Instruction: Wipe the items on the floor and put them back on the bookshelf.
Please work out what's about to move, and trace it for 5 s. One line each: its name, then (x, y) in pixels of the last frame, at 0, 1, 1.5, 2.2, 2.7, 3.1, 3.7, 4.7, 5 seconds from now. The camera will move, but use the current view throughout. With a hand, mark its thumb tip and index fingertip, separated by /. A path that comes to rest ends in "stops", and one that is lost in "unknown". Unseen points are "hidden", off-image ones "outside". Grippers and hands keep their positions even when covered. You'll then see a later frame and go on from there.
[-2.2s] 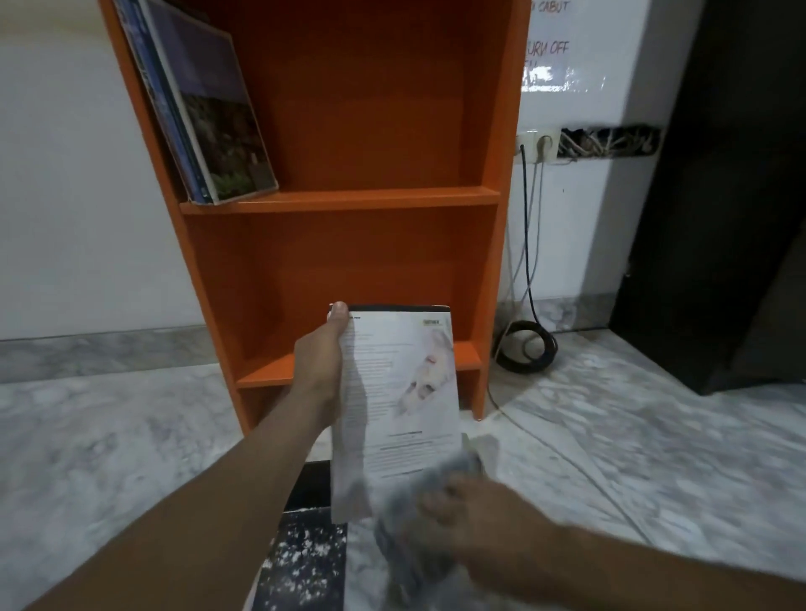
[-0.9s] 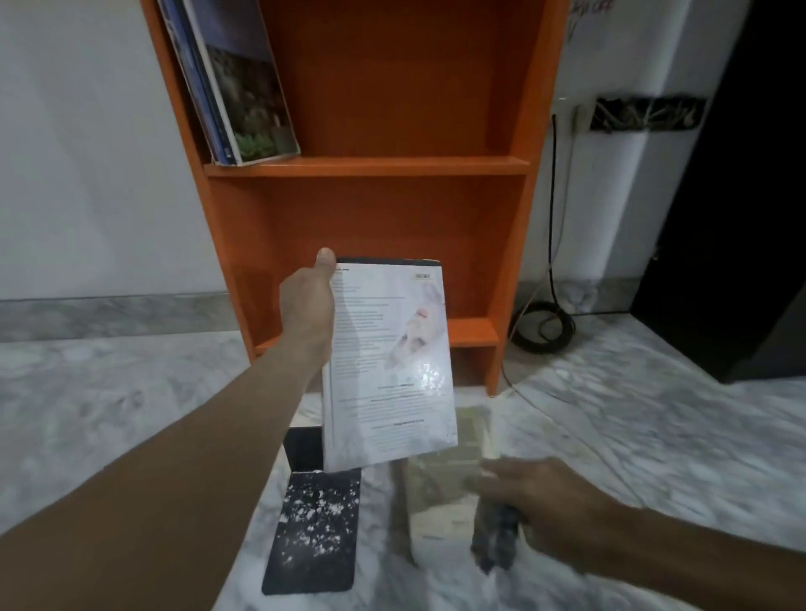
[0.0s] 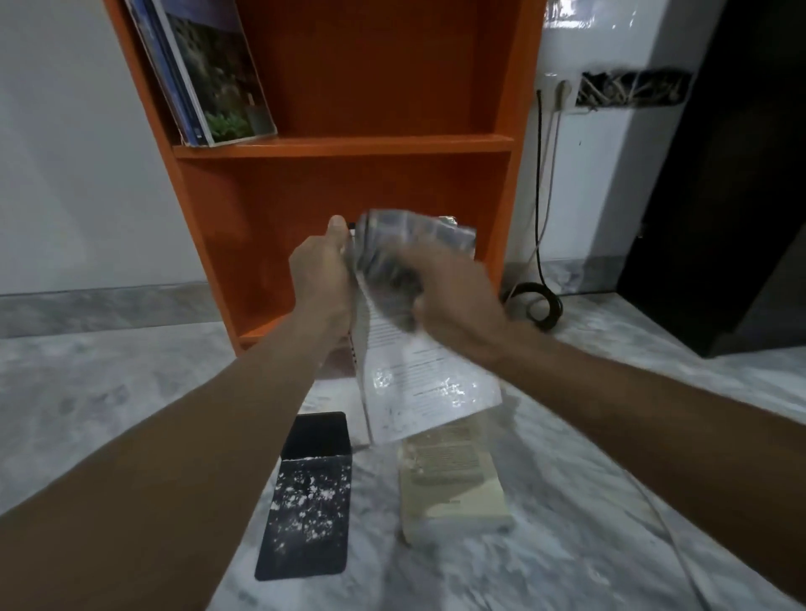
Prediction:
white book with veiled woman on the cover: (418, 340) (405, 272) (420, 344) (355, 335) (372, 333) (414, 332) (423, 335) (385, 322) (392, 331)
gray plaid cloth: (403, 258) (439, 299) (522, 303) (510, 366) (483, 503) (442, 230) (432, 244) (430, 505) (460, 485)
left hand: (337, 218)/(360, 248) (386, 200)/(345, 207) (346, 232)/(364, 272) (262, 221)/(281, 255) (306, 206)/(316, 254) (368, 200)/(365, 248) (359, 194)/(359, 240) (286, 234)/(292, 261) (299, 252)/(304, 276)
right hand: (401, 287)/(376, 248) (442, 341)/(438, 269) (473, 322)/(469, 326) (533, 379)/(497, 363) (490, 470)/(456, 490) (447, 252)/(424, 227) (434, 290)/(407, 246) (454, 493)/(426, 495) (455, 467)/(442, 416)

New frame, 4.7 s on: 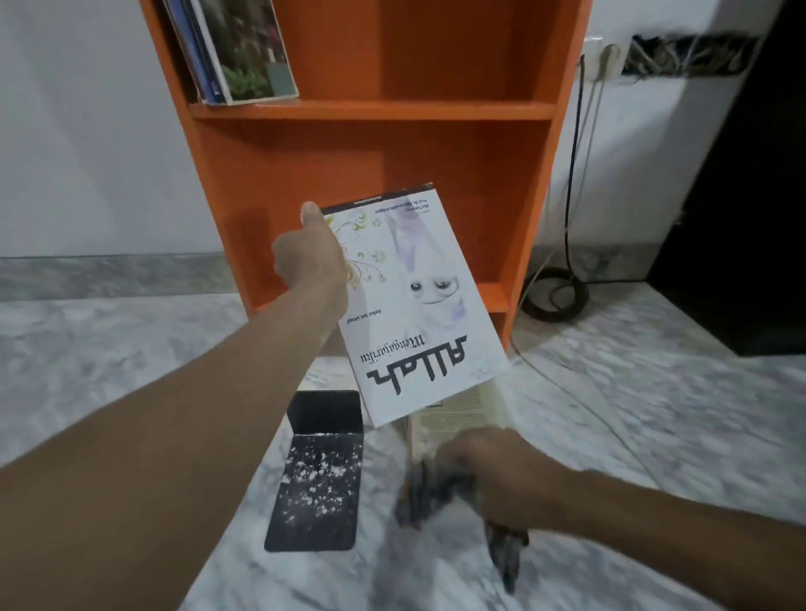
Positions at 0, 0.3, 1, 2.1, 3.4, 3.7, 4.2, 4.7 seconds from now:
white book with veiled woman on the cover: (405, 300) (413, 310) (408, 273) (444, 195) outside outside outside outside
gray plaid cloth: (447, 494) (476, 476) (480, 461) stops
left hand: (305, 201)/(311, 231) (318, 222)/(322, 248) (280, 232)/(289, 254) (409, 248)/(404, 231) (211, 28)/(190, 8) (254, 22)/(238, 19) (261, 39)/(234, 6) (245, 40)/(215, 13)
right hand: (472, 482)/(442, 481) (470, 454)/(459, 401) (420, 361)/(425, 340) (488, 139)/(541, 49) (299, 9)/outside (318, 8)/outside (297, 45)/(302, 37) (278, 56)/(282, 41)

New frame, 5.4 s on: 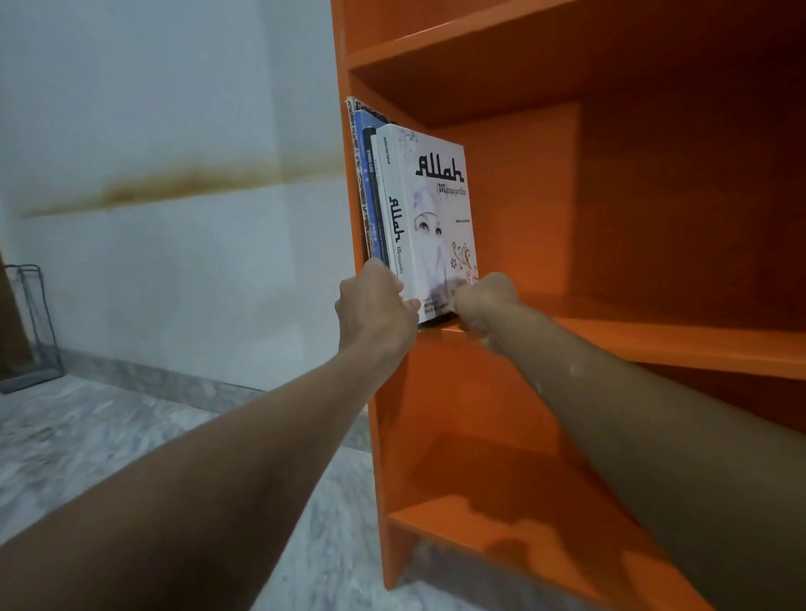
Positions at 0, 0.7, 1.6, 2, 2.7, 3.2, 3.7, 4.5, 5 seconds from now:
white book with veiled woman on the cover: (431, 224) (399, 324) stops
left hand: (413, 292)/(396, 277) (475, 490)/(489, 487) outside outside outside outside outside (610, 594)/outside (569, 579)/outside
right hand: (445, 293)/(451, 296) (557, 570)/(572, 560) outside outside outside outside outside outside outside

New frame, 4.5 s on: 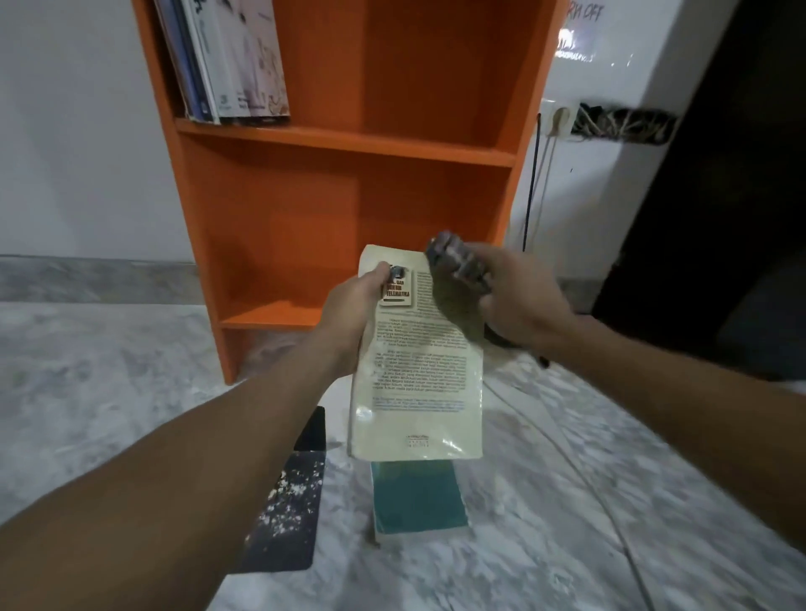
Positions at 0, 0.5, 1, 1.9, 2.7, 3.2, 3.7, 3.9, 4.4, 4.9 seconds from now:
gray plaid cloth: (460, 262) (484, 255) (440, 391) (456, 383) (526, 477) (510, 333) (480, 347) (467, 491) (423, 510) (404, 392)
cream Kompilasi Hukum Telematika book: (418, 355) (416, 356) (406, 348) (400, 336) (381, 319) (469, 315) (499, 303) (461, 355) (440, 354) (436, 334)
left hand: (387, 266)/(406, 290) (367, 263)/(385, 283) (366, 255)/(380, 274) (317, 217)/(346, 273) (284, 210)/(327, 261) (365, 218)/(401, 263) (422, 240)/(407, 262) (419, 233)/(406, 267) (393, 232)/(393, 258) (385, 228)/(389, 251)
right hand: (476, 293)/(449, 245) (480, 285)/(468, 240) (461, 415)/(426, 385) (476, 420)/(441, 363) (529, 459)/(505, 456) (434, 389)/(437, 344) (443, 391)/(455, 344) (491, 488)/(450, 458) (434, 535)/(397, 510) (412, 415)/(372, 387)

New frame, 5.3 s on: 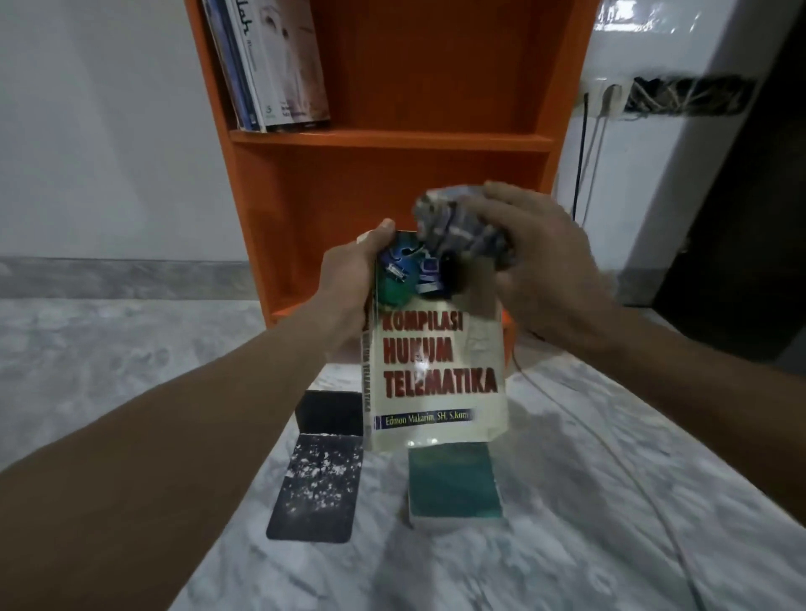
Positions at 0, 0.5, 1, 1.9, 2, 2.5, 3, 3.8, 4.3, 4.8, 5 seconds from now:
gray plaid cloth: (460, 227) (471, 346) (467, 557) (465, 479) (465, 479) (465, 479) hidden hidden hidden hidden hidden
cream Kompilasi Hukum Telematika book: (435, 343) (423, 349) (418, 341) (429, 340) (435, 332) (433, 215) (328, 66) outside (333, 25) (305, 26) (303, 27)
left hand: (402, 224)/(406, 247) (394, 236)/(396, 257) (385, 237)/(394, 258) (396, 247)/(398, 267) (401, 230)/(405, 250) (415, 281)/(418, 273) (321, 156)/(314, 137) (321, 69)/(304, 59) (325, 100)/(299, 76) (313, 100)/(275, 75) (316, 103)/(280, 82)
right hand: (456, 265)/(453, 200) (493, 351)/(461, 320) (474, 521)/(431, 509) (458, 337)/(443, 342) (449, 341)/(444, 339) (469, 222)/(465, 226) (373, 135)/(383, 117) (366, 47)/(366, 46) (353, 74)/(349, 71) (329, 83)/(315, 64) (324, 84)/(315, 71)

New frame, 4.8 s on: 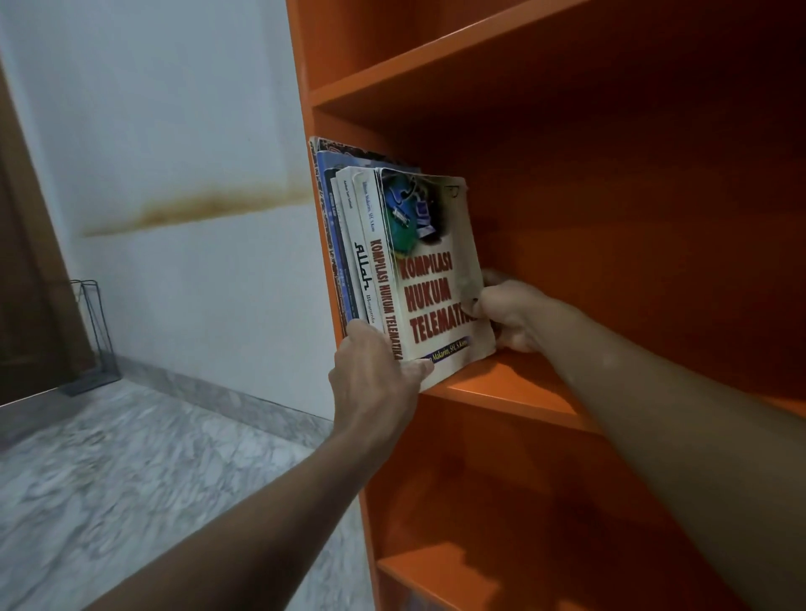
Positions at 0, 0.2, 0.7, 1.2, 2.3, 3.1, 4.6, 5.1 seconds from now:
cream Kompilasi Hukum Telematika book: (428, 275) (428, 273) (428, 273) (445, 270) stops
left hand: (430, 352)/(385, 331) (434, 355)/(393, 334) (429, 366)/(405, 353) (367, 439)/(376, 438) outside outside outside outside
right hand: (467, 310)/(454, 288) (462, 310)/(457, 291) (464, 320)/(467, 318) (443, 424)/(438, 425) outside outside outside outside

